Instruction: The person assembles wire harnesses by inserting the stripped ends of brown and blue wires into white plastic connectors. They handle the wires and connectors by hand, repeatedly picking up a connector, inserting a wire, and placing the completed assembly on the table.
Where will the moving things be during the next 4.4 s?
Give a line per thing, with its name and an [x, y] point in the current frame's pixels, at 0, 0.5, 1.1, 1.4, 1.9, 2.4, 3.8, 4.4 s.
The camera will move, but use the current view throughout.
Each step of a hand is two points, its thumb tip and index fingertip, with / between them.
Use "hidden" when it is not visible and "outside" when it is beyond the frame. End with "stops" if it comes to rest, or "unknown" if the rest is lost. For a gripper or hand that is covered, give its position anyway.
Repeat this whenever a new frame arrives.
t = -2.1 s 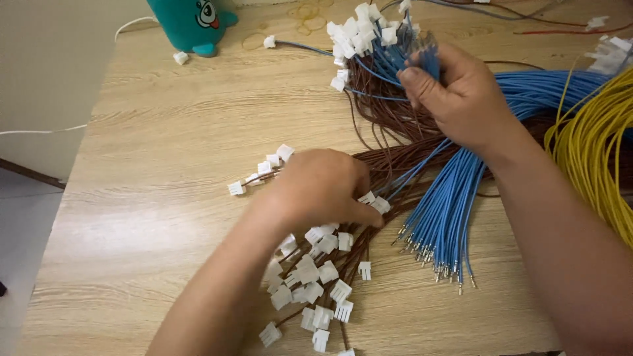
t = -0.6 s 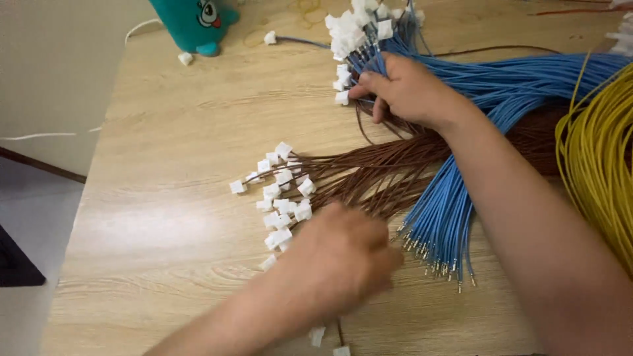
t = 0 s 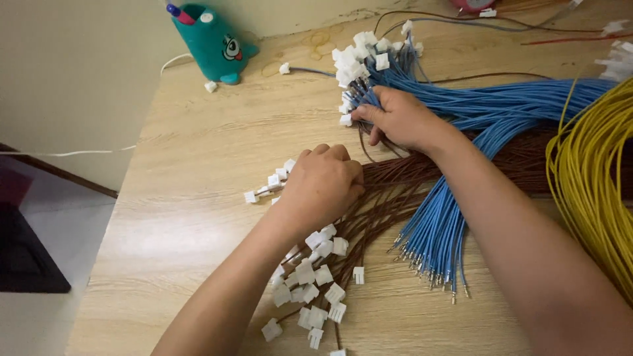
bundle of brown wires with white connectors: [374, 200] [360, 199] [357, 199] [360, 199] [357, 195] stops
white connector on brown wire: hidden hidden hidden hidden [309, 136] [309, 140] [343, 115] [342, 116]
left hand: [356, 184]/[356, 181] [355, 265]/[357, 262] [322, 188]/[312, 182] [311, 182]/[311, 186] [325, 151]/[329, 138] [315, 145]/[328, 131] [344, 110]/[347, 112] [336, 113]/[342, 107]
right hand: [359, 108]/[362, 116] [358, 109]/[369, 91] [359, 108]/[358, 116] [359, 107]/[360, 117] [355, 111]/[371, 99] [353, 110]/[370, 100] [354, 116]/[360, 112] [354, 109]/[362, 114]

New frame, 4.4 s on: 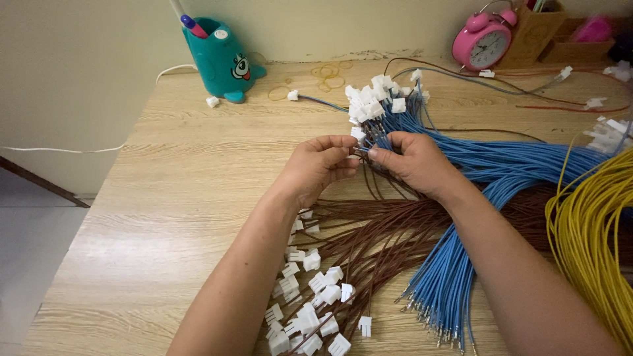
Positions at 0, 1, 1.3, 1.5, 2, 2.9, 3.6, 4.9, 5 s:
bunch of blue wires: [382, 141] [385, 139] [385, 140] [386, 141] [390, 141] [391, 140] [389, 143] [379, 143] [370, 154]
left hand: [347, 150]/[352, 144] [345, 153]/[353, 140] [345, 154]/[355, 140] [349, 155]/[359, 143] [353, 153]/[362, 140] [348, 153]/[357, 141] [350, 156]/[359, 144] [345, 154]/[351, 138] [338, 154]/[340, 133]
right hand: [368, 149]/[374, 154] [373, 149]/[377, 157] [371, 150]/[374, 157] [371, 153]/[375, 161] [375, 149]/[378, 156] [375, 152]/[378, 146] [376, 154]/[379, 152] [366, 158]/[371, 172] [364, 169]/[370, 180]

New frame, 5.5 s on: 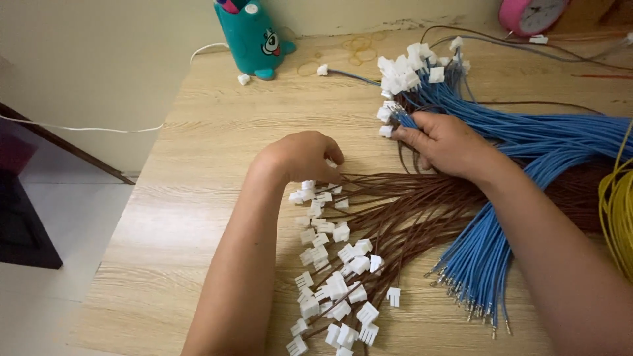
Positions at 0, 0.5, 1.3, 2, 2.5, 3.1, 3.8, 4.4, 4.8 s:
bunch of blue wires: [405, 120] [412, 116] [416, 115] [418, 116] stops
white connector on brown wire: [331, 164] [360, 122] [385, 126] [384, 126] [383, 127] [382, 126] [373, 128] stops
left hand: [345, 178]/[341, 163] [369, 134]/[372, 114] [389, 123]/[393, 121] [383, 120]/[384, 122] [381, 124]/[385, 122] [383, 125]/[385, 125] [368, 122]/[378, 116] [370, 125]/[377, 113] [371, 128]/[378, 117]
right hand: [398, 130]/[405, 148] [401, 126]/[404, 128] [409, 125]/[409, 131] [406, 128]/[409, 127] [409, 127]/[415, 140] [409, 126]/[414, 133] [410, 128]/[411, 130] [408, 129]/[411, 135] [410, 125]/[412, 128]

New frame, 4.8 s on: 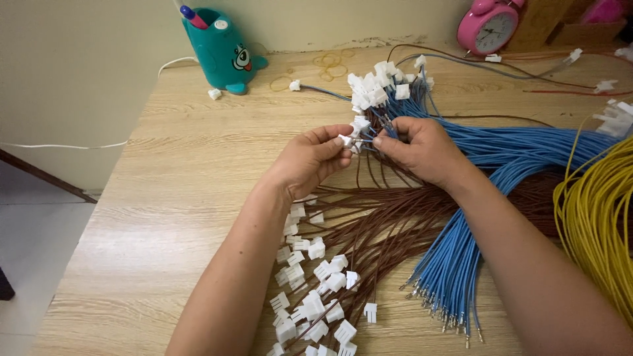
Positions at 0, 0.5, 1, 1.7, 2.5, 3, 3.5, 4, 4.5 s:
bunch of blue wires: [389, 130] [387, 133] [387, 136] [372, 154] [373, 147] [385, 127] [381, 134] [391, 131] [382, 129]
white connector on brown wire: hidden hidden hidden hidden [316, 178] [309, 128] [356, 142] stops
left hand: [342, 143]/[348, 132] [342, 134]/[353, 136] [351, 136]/[356, 138] [354, 140]/[351, 132] [325, 189]/[321, 182] [321, 128]/[326, 119] [361, 139]/[364, 136] [365, 148]/[367, 141] [347, 143]/[357, 133]
right hand: [378, 140]/[381, 143] [379, 143]/[380, 146] [379, 142]/[382, 150] [361, 165]/[360, 163] [360, 153]/[366, 153] [382, 135]/[383, 141] [375, 144]/[378, 144] [383, 143]/[387, 149] [375, 141]/[377, 147]

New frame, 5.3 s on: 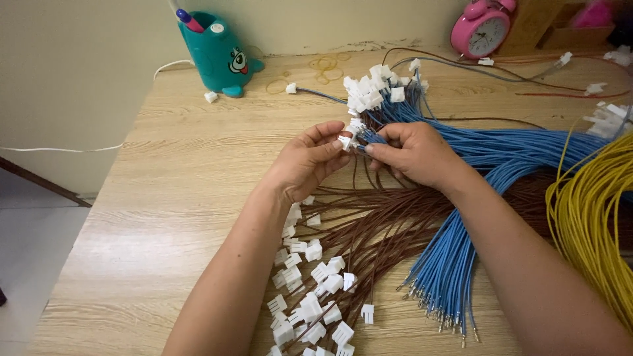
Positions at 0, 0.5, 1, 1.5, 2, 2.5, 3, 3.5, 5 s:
left hand: [341, 145]/[341, 128] [341, 148]/[342, 130] [344, 147]/[345, 131] [349, 150]/[351, 132] [338, 147]/[340, 126] [343, 149]/[345, 127] [348, 148]/[348, 128] [352, 151]/[355, 132] [302, 194]/[304, 172]
right hand: [370, 151]/[371, 156] [374, 150]/[375, 153] [374, 148]/[379, 156] [372, 149]/[374, 152] [376, 139]/[375, 140] [372, 135]/[374, 142] [371, 137]/[375, 144] [367, 141]/[372, 148] [369, 153]/[372, 157]

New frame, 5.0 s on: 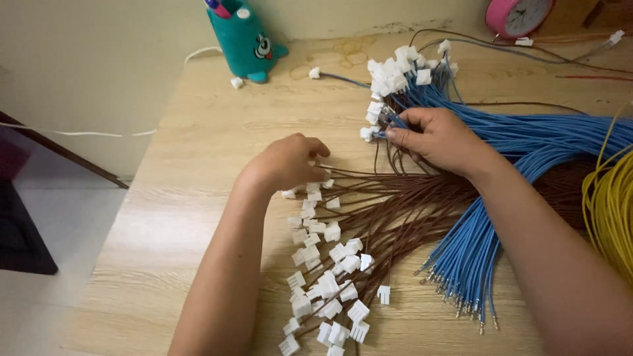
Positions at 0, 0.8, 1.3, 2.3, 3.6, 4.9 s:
bunch of blue wires: [396, 121] [408, 104] [403, 111] stops
white connector on brown wire: [315, 161] [355, 112] [348, 114] [373, 125] stops
left hand: [323, 176]/[326, 155] [362, 116]/[368, 101] [353, 104]/[358, 106] [370, 128]/[375, 117] stops
right hand: [392, 136]/[394, 140] [401, 117]/[404, 123] [398, 122]/[401, 130] [394, 118]/[401, 133] [396, 130]/[403, 143] [395, 127]/[400, 135]

